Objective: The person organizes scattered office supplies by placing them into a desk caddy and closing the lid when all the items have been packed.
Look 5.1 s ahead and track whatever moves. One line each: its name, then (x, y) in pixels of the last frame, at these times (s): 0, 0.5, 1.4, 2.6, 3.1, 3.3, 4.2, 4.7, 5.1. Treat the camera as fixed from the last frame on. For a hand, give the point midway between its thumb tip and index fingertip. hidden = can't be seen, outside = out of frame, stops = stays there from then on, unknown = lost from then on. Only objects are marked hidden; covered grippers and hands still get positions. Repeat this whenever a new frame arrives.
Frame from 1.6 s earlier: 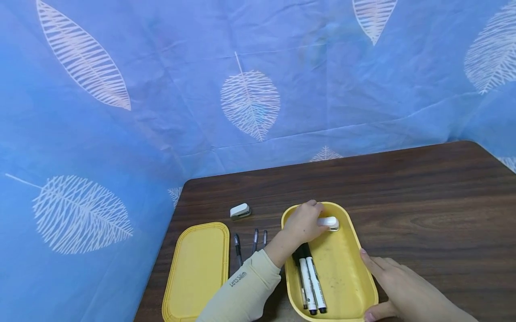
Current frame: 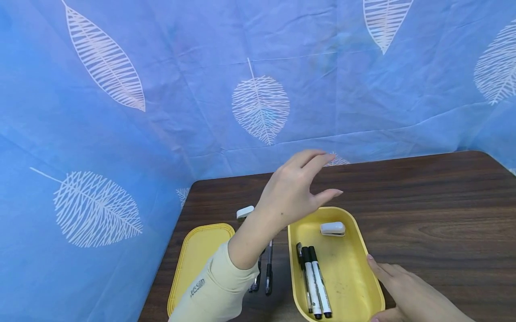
left hand: (342, 174) (303, 149) (251, 152) (250, 185) (248, 199) (248, 204) (254, 212) stops

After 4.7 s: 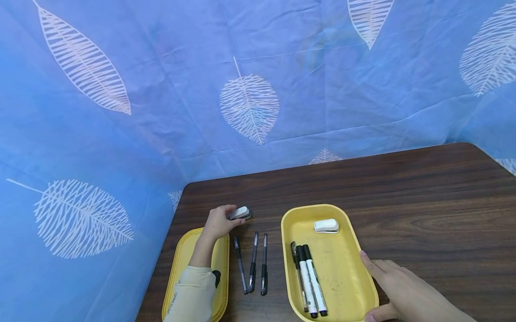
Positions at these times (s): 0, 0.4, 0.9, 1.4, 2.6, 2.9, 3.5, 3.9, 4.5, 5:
white and grey mini stapler: (239, 214) (240, 214) (240, 214) (240, 214) (242, 203) (250, 197) (265, 194) (278, 201) (296, 214) (300, 219)
left hand: (246, 213) (246, 214) (246, 214) (244, 214) (248, 205) (255, 199) (270, 198) (283, 204) (300, 216) (304, 221)

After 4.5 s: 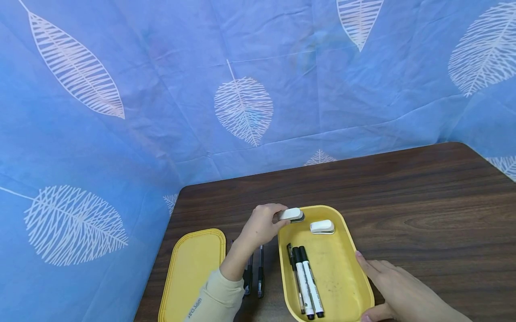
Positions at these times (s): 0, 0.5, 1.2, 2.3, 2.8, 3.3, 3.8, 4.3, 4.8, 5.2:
white and grey mini stapler: (291, 215) (296, 219) (297, 223) (300, 230) stops
left hand: (296, 217) (300, 222) (302, 224) (304, 234) (304, 236) (304, 236) (304, 236) (304, 235) stops

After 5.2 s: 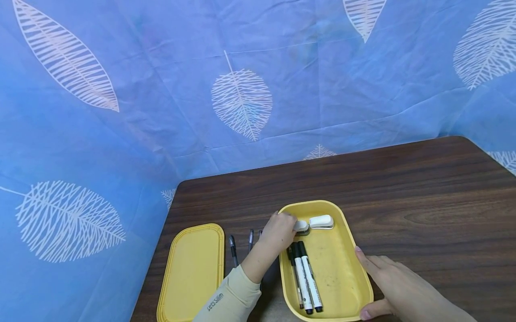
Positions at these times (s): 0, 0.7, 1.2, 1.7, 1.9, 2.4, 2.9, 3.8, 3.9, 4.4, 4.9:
left hand: (301, 227) (302, 227) (303, 227) (301, 222) (300, 218) (294, 202) (280, 183) (241, 176) (240, 178) (241, 189) (245, 200)

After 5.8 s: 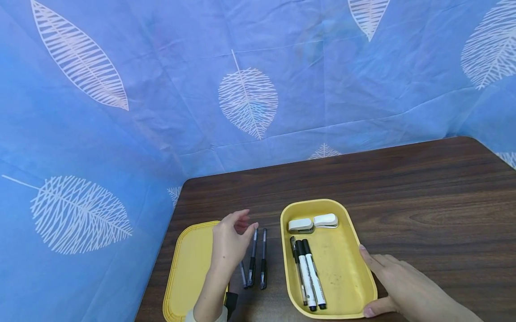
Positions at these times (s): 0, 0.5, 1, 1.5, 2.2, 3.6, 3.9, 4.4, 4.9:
clear pen with black grip: (264, 259) (264, 259) (264, 259) (264, 259) (264, 258) (264, 256) (262, 253) (261, 247) (268, 239)
left hand: (259, 217) (263, 228) (268, 235) (269, 240) (271, 245) (271, 249) (268, 246) (268, 238) (275, 230)

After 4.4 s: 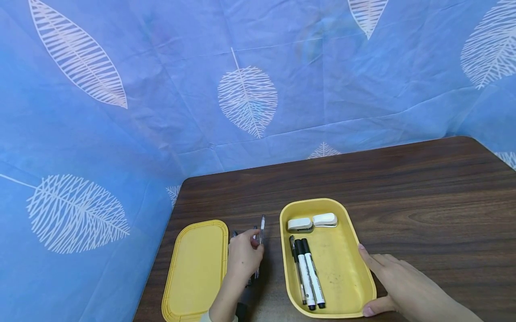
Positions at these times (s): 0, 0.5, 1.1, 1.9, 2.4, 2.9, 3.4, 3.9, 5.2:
clear pen with black grip: (260, 247) (268, 239) (292, 233) (318, 244) (334, 257) (336, 260) (340, 263) (340, 266) (347, 271)
left hand: (267, 237) (275, 230) (296, 221) (324, 230) (340, 241) (341, 246) (344, 249) (344, 253) (351, 253)

